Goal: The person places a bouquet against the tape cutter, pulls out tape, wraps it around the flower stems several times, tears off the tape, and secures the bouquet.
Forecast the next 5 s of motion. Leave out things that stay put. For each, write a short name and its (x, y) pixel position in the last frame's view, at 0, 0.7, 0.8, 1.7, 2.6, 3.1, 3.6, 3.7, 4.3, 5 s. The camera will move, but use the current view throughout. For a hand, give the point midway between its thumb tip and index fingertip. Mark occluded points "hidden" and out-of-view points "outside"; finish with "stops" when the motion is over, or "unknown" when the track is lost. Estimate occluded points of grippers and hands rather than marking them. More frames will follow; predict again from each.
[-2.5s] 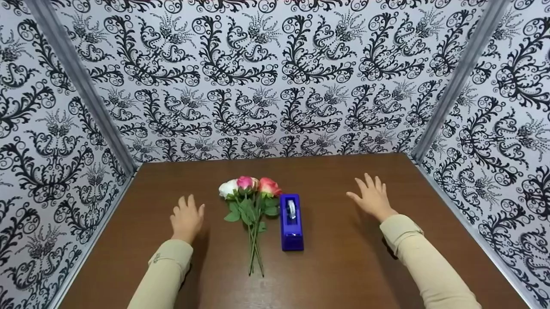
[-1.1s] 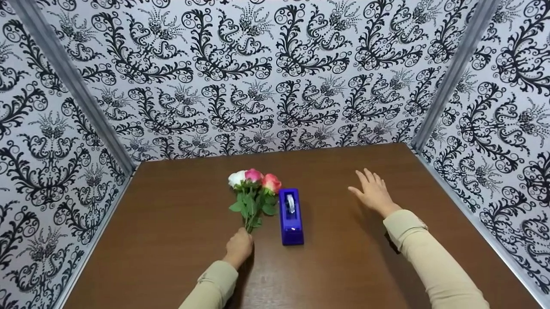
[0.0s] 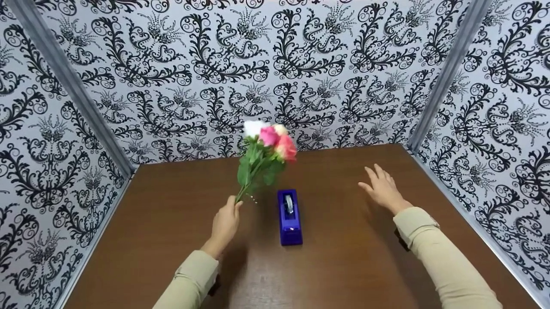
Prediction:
bouquet of roses: (260, 167) (347, 240) (348, 256) (341, 264) (335, 263) stops
left hand: (242, 206) (298, 255) (301, 264) (298, 270) (288, 226) (289, 231) stops
right hand: (365, 177) (394, 171) (395, 171) (380, 184) (305, 215) (296, 229) (291, 215) (292, 219) (298, 262) (298, 270)

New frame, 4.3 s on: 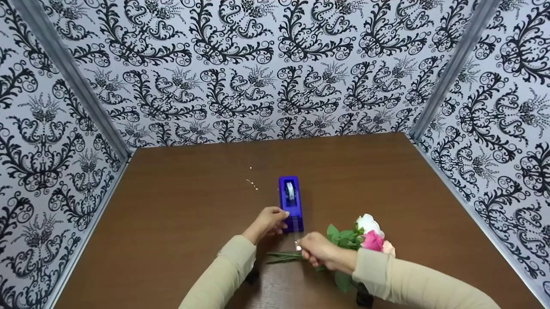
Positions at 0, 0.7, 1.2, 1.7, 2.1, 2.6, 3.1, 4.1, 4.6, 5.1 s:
bouquet of roses: (342, 246) (342, 246) (342, 246) (342, 246) (345, 248) (343, 244) (348, 245) (353, 240) (355, 237) (358, 243)
left hand: (290, 219) (290, 218) (290, 219) (287, 231) (293, 260) (295, 259) (300, 264) (305, 262) (313, 256) (310, 256)
right hand: (300, 249) (300, 257) (300, 259) (301, 265) (301, 265) (303, 265) (304, 266) (308, 258) (312, 247) (316, 241)

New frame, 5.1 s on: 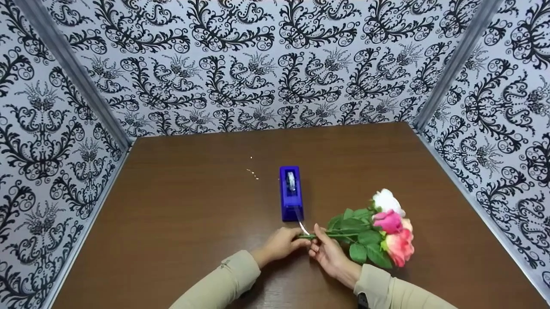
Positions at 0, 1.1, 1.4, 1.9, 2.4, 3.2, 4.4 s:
bouquet of roses: (357, 233) (347, 213) (351, 214) (346, 209) (351, 216) (348, 217) (342, 199)
left hand: (310, 245) (301, 242) (301, 240) (298, 240) (300, 231) (297, 228) (296, 224)
right hand: (316, 230) (317, 225) (316, 227) (313, 224) (310, 224) (306, 218) (307, 214)

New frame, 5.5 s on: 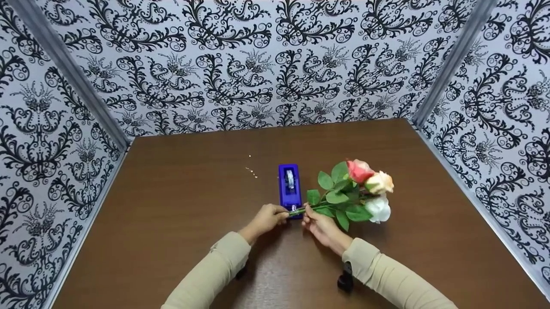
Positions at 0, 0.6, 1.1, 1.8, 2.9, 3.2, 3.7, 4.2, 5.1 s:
bouquet of roses: (341, 197) (340, 196) (341, 199) (338, 200) (338, 206) (342, 202) (340, 175) (335, 165) (329, 168)
left hand: (290, 219) (291, 218) (290, 219) (288, 208) (292, 207) (284, 216) (298, 224) (303, 221) (303, 220)
right hand: (306, 208) (304, 207) (297, 210) (295, 216) (294, 220) (299, 220) (303, 205) stops

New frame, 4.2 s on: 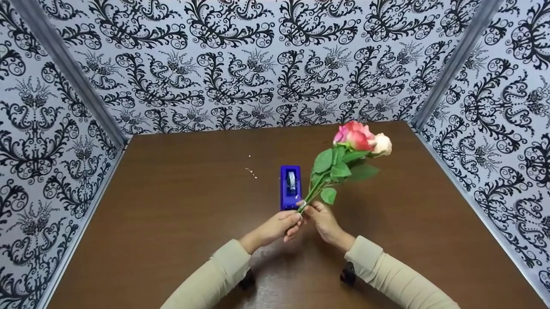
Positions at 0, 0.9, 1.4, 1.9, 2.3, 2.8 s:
bouquet of roses: (337, 167) (331, 169) (322, 160) (315, 164) (304, 167) (260, 160)
left hand: (304, 223) (304, 221) (306, 226) (309, 229) (308, 223) (268, 208)
right hand: (304, 207) (304, 205) (304, 206) (301, 210) (297, 209) (322, 192)

